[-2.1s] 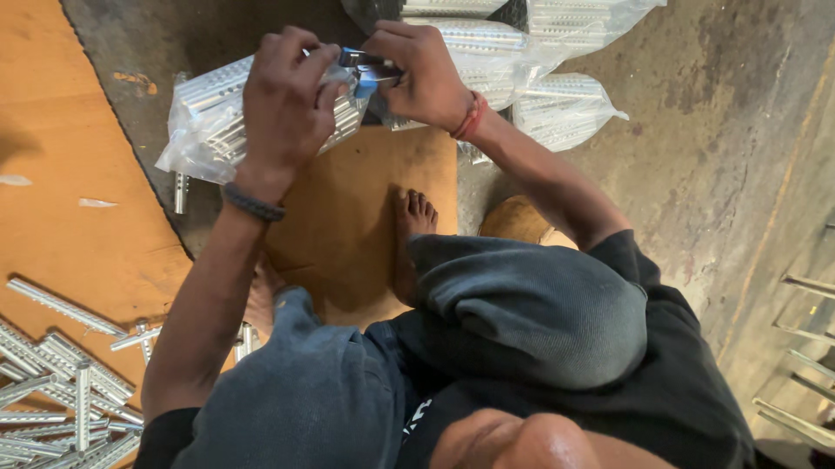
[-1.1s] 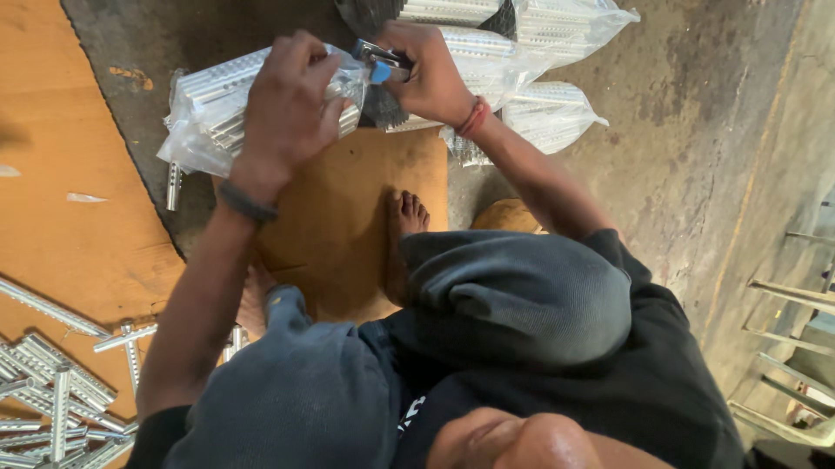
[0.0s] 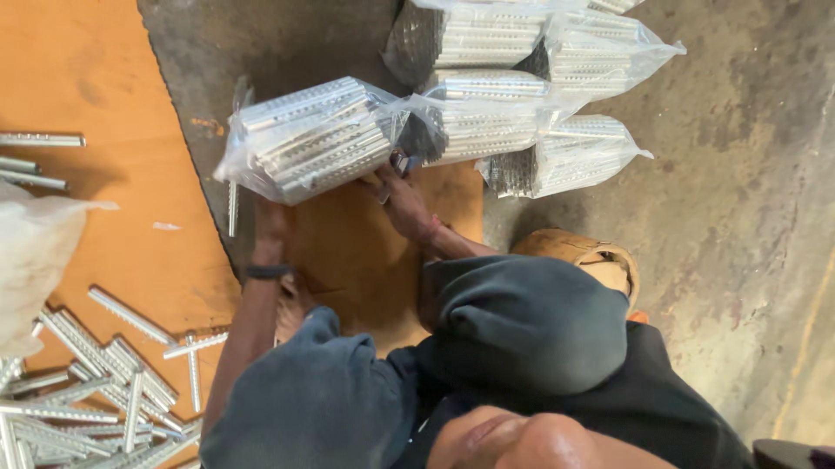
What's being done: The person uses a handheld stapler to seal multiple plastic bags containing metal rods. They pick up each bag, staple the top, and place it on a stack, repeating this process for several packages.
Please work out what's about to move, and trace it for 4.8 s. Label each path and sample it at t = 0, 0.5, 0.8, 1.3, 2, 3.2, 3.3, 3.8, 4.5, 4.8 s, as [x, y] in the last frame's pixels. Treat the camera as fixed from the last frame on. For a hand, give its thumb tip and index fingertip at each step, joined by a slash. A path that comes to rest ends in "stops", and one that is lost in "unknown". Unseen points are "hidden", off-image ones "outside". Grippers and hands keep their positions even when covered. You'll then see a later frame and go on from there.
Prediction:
blue and metal stapler: [399, 163] [416, 71] [365, 180] [352, 185] [201, 54] hidden hidden hidden outside outside
plastic bag of metal rods: [313, 137] [347, 14] outside stops
left hand: [250, 142]/[282, 115] outside [309, 165]/[329, 87] unknown
right hand: [382, 163]/[371, 155] [402, 61]/[402, 52] [360, 174]/[350, 163] [341, 212]/[329, 208] [181, 83]/[178, 82] unknown

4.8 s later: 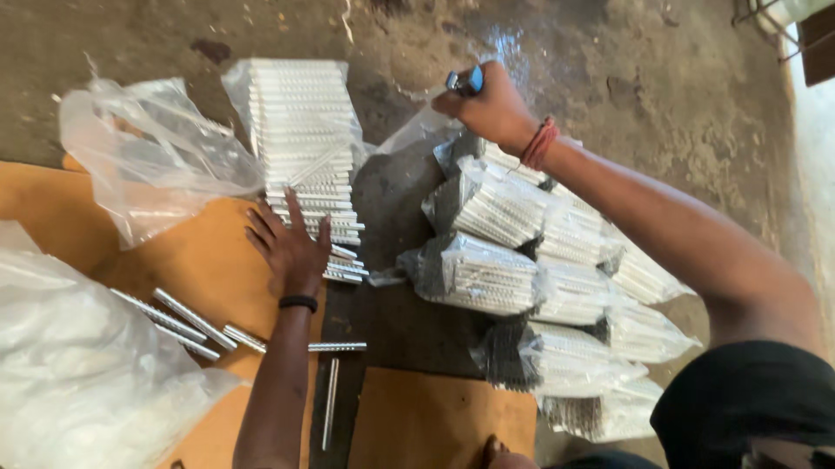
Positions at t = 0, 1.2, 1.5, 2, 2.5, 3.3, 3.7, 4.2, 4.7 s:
blue and metal stapler: [466, 82] hidden hidden [380, 330] stops
wide plastic bag of metal rods: [300, 150] [308, 148] [308, 148] [308, 148] [300, 171] [244, 344] [206, 399] [181, 396] [167, 462]
left hand: [328, 214]/[287, 186] [330, 249]/[277, 183] [320, 265]/[259, 230] [304, 327]/[245, 366] [297, 299]/[235, 324] [162, 394]/[133, 381] outside [302, 413]/[253, 419] outside
right hand: [439, 102]/[461, 109] [370, 326]/[363, 319] [360, 331]/[351, 324] [262, 32]/[267, 36] [274, 92]/[268, 88] [240, 268]/[255, 245] [151, 336]/[163, 306] [209, 368]/[176, 333] [146, 423]/[95, 438]

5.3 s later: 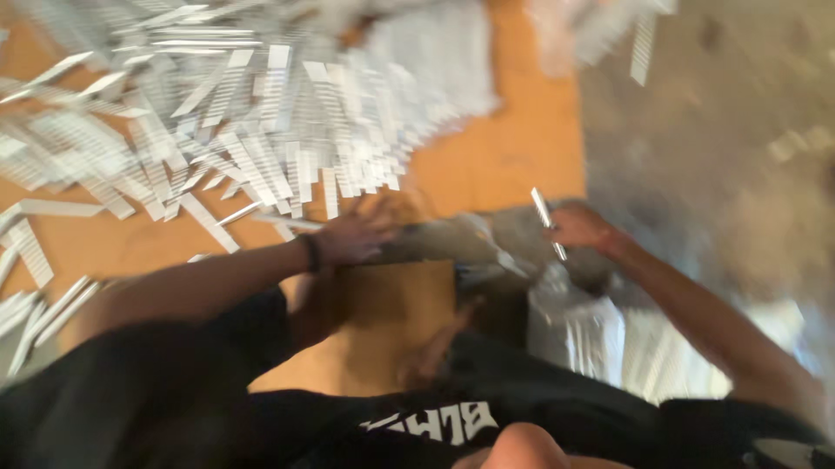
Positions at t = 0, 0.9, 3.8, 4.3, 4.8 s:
small plastic bag of metal rods: hidden hidden [608, 195] [543, 249] [521, 253]
perforated metal rod: [548, 223] [485, 63] hidden hidden hidden
left hand: [374, 246]/[393, 227] [406, 227]/[408, 219] unknown
right hand: [545, 231]/[551, 232] [461, 76]/[451, 77] [621, 209]/[625, 222] [480, 224]/[484, 225] [464, 288]/[465, 267]

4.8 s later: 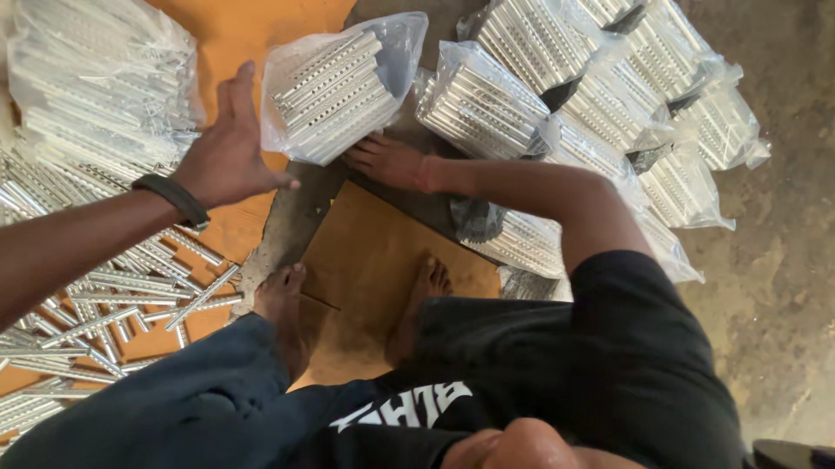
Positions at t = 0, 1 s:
small plastic bag of metal rods: [337, 91] [352, 142]
left hand: [294, 179]/[242, 65] [294, 143]/[278, 135]
right hand: [374, 175]/[354, 161] [446, 106]/[447, 109]

